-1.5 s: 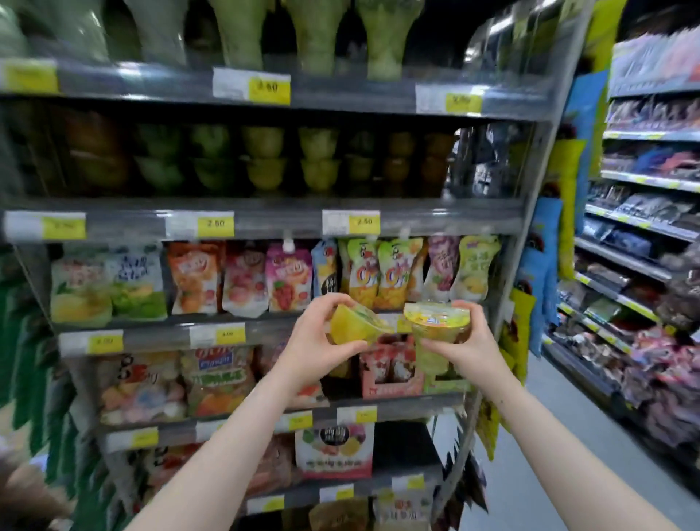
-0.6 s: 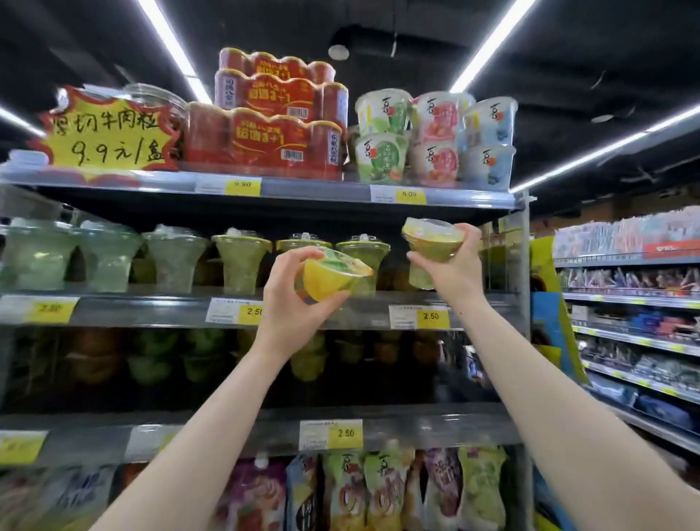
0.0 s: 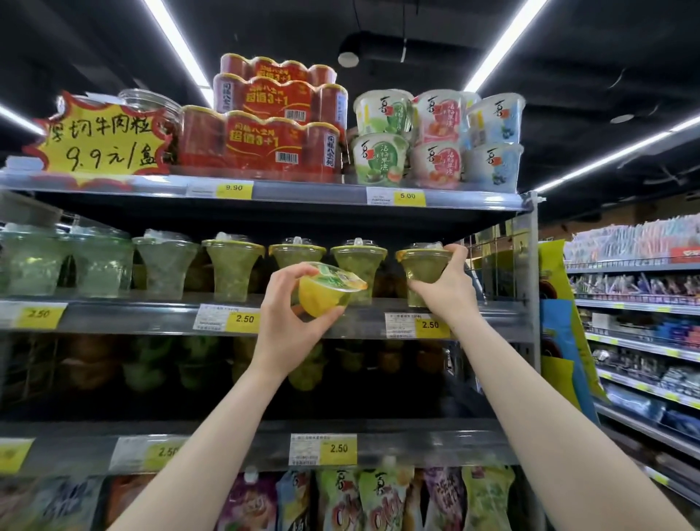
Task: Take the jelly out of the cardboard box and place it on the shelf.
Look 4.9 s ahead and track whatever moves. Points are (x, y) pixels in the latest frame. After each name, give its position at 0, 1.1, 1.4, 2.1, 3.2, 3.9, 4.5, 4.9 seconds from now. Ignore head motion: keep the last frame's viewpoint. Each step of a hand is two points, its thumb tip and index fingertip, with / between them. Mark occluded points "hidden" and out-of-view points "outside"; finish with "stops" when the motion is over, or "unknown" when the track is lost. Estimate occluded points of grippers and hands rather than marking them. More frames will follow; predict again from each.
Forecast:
short yellow jelly cup: (327, 290) (229, 404) (116, 387) (15, 391) hidden hidden hidden hidden
left hand: (340, 309)/(317, 269) (242, 428)/(216, 392) (117, 408)/(115, 379) outside outside unknown
right hand: (410, 279)/(443, 247) (213, 418)/(257, 378) (104, 404)/(142, 380) outside/(49, 368) outside outside outside outside

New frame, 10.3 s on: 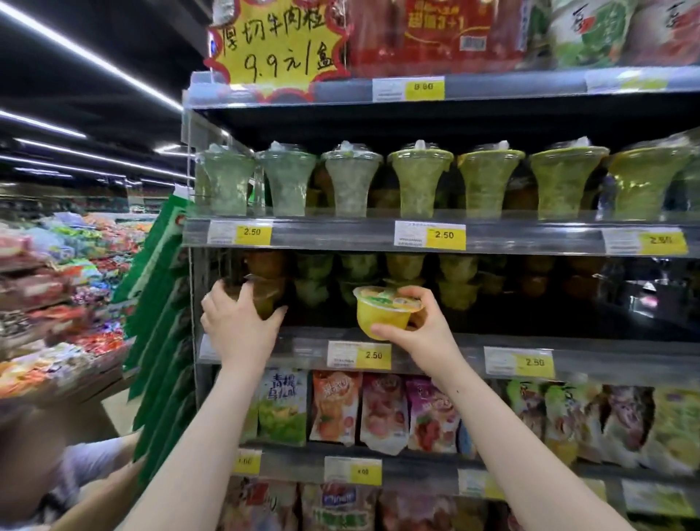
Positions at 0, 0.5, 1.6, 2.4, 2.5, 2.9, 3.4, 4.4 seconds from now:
short yellow jelly cup: (252, 296) (254, 300) (246, 306) (241, 307) stops
short yellow jelly cup: (385, 311) (313, 284) (253, 271) (244, 271) (243, 270) stops
left hand: (281, 309)/(250, 293) (268, 304)/(239, 289) (231, 315)/(212, 284) (229, 309)/(215, 276) (230, 309)/(214, 275) (283, 366)/(277, 335) outside outside
right hand: (371, 329)/(395, 290) (291, 293)/(323, 267) (232, 297)/(269, 273) (234, 280)/(259, 265) (231, 281)/(257, 264) (312, 343)/(329, 307) outside outside

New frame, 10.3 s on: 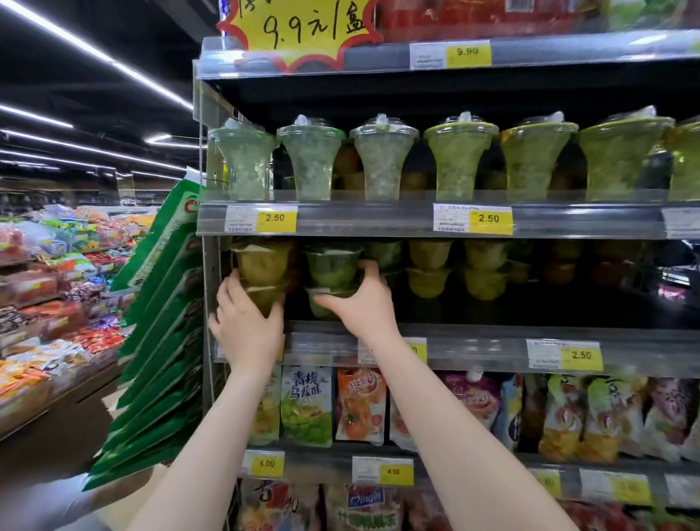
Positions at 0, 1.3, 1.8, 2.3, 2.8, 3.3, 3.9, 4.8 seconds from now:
left hand: (277, 298)/(233, 271) outside outside outside outside outside outside outside/(664, 506)
right hand: (311, 294)/(353, 260) outside outside outside outside outside outside outside

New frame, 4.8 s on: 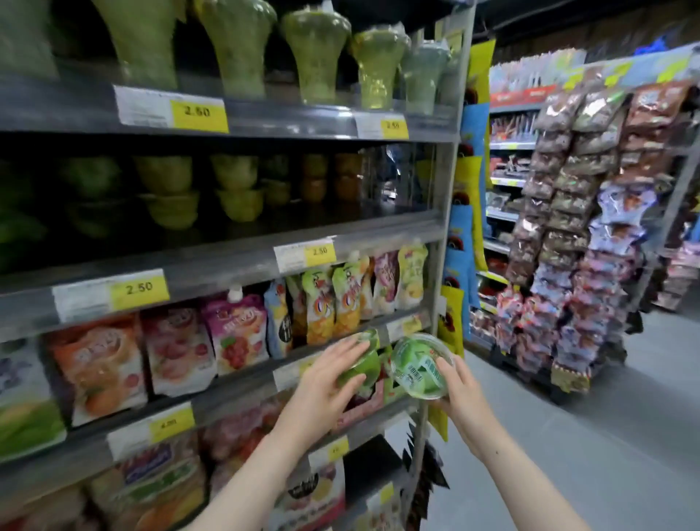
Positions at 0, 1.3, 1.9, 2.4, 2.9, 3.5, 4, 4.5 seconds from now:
short green jelly cup: (422, 367) (295, 212) (278, 226) (253, 182) (189, 153) (165, 166) (63, 170) (30, 158)
short green jelly cup: (360, 363) (185, 205) (168, 204) (168, 204) (168, 204) (171, 216) (70, 225) (45, 217)
left hand: (365, 374)/(370, 336) (204, 223)/(212, 190) (278, 254)/(246, 187) (246, 210)/(200, 141) (167, 230)/(144, 178) outside outside outside
right hand: (436, 360)/(431, 351) (309, 202)/(297, 207) (286, 193)/(277, 213) (254, 227)/(248, 172) (169, 176)/(189, 151) (149, 213)/(181, 171) (23, 217)/(110, 170) (58, 250)/(122, 167)

